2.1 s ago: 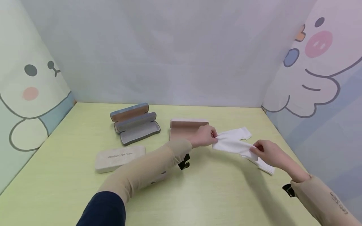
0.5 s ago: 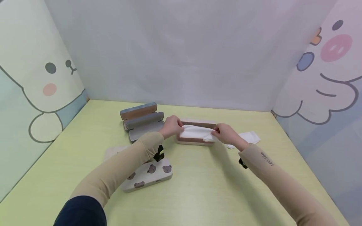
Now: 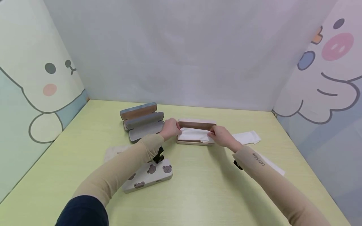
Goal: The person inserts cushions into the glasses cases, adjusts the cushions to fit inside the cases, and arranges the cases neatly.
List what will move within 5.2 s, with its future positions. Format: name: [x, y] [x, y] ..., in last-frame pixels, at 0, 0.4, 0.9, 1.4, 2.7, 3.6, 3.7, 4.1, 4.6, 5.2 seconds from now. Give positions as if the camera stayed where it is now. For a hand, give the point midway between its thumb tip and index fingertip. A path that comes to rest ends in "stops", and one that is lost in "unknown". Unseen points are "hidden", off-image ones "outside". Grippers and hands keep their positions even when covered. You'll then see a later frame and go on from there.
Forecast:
left hand: [180, 133] [179, 134] [179, 135] [179, 135] [179, 124] [180, 124] [180, 124] [181, 126] stops
right hand: [210, 135] [209, 135] [210, 137] [213, 136] [214, 127] [213, 128] [213, 128] [213, 128] [214, 129] [213, 131]

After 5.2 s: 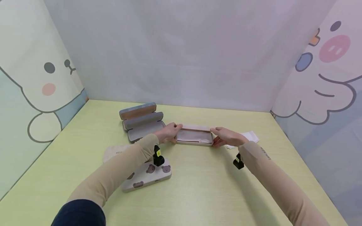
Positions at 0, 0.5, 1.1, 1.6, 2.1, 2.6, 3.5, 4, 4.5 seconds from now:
left hand: [181, 128] [180, 129] [180, 130] [180, 130] [180, 131] [179, 132] [180, 137] [180, 137] [181, 134]
right hand: [212, 131] [211, 135] [211, 136] [213, 134] [212, 135] [211, 137] [210, 143] [210, 142] [211, 139]

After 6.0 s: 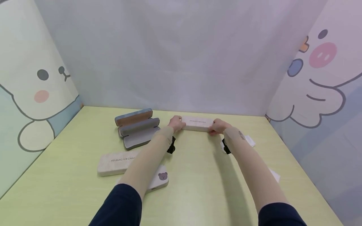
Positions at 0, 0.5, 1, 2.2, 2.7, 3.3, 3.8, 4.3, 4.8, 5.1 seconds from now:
left hand: [182, 121] [182, 120] [183, 119] [184, 113] [169, 99] [131, 102] [116, 119] [124, 127] [123, 130] [123, 130]
right hand: [210, 130] [210, 128] [211, 128] [209, 119] [195, 112] [173, 112] [164, 117] [158, 122] [155, 124] [155, 124]

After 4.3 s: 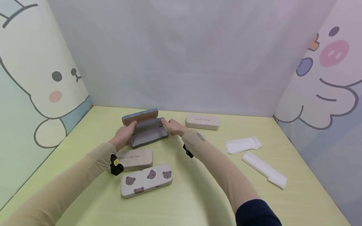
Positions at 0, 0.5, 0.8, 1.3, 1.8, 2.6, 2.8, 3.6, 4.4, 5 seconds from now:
gray glasses case: [148, 132] [148, 133] [147, 133] [148, 133] [156, 133] [174, 136] [176, 137] [188, 138] [191, 139] [192, 139]
left hand: [131, 126] [130, 129] [130, 129] [130, 129] [140, 128] [160, 128] [162, 128] [173, 129] [177, 130] [178, 130]
right hand: [164, 122] [161, 124] [160, 123] [162, 121] [171, 123] [189, 127] [192, 128] [204, 132] [208, 133] [209, 134]

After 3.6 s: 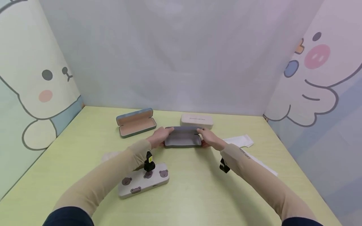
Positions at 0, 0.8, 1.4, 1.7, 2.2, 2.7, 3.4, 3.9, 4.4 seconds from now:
left hand: [168, 129] [173, 130] [173, 130] [170, 122] [189, 109] [217, 116] [241, 135] [251, 149] [247, 155]
right hand: [199, 131] [203, 132] [204, 133] [208, 131] [228, 122] [253, 125] [279, 138] [284, 155] [279, 168]

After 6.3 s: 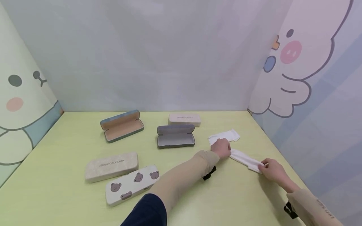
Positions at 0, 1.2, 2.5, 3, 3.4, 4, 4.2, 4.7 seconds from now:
white folded cloth cushion: [245, 160] [224, 124] [187, 122] [180, 130] [178, 133] [178, 138] [178, 137] [177, 140]
left hand: [231, 153] [208, 119] [170, 122] [164, 130] [163, 134] [163, 138] [164, 139] [163, 144]
right hand: [263, 167] [240, 127] [203, 122] [194, 127] [192, 131] [190, 134] stops

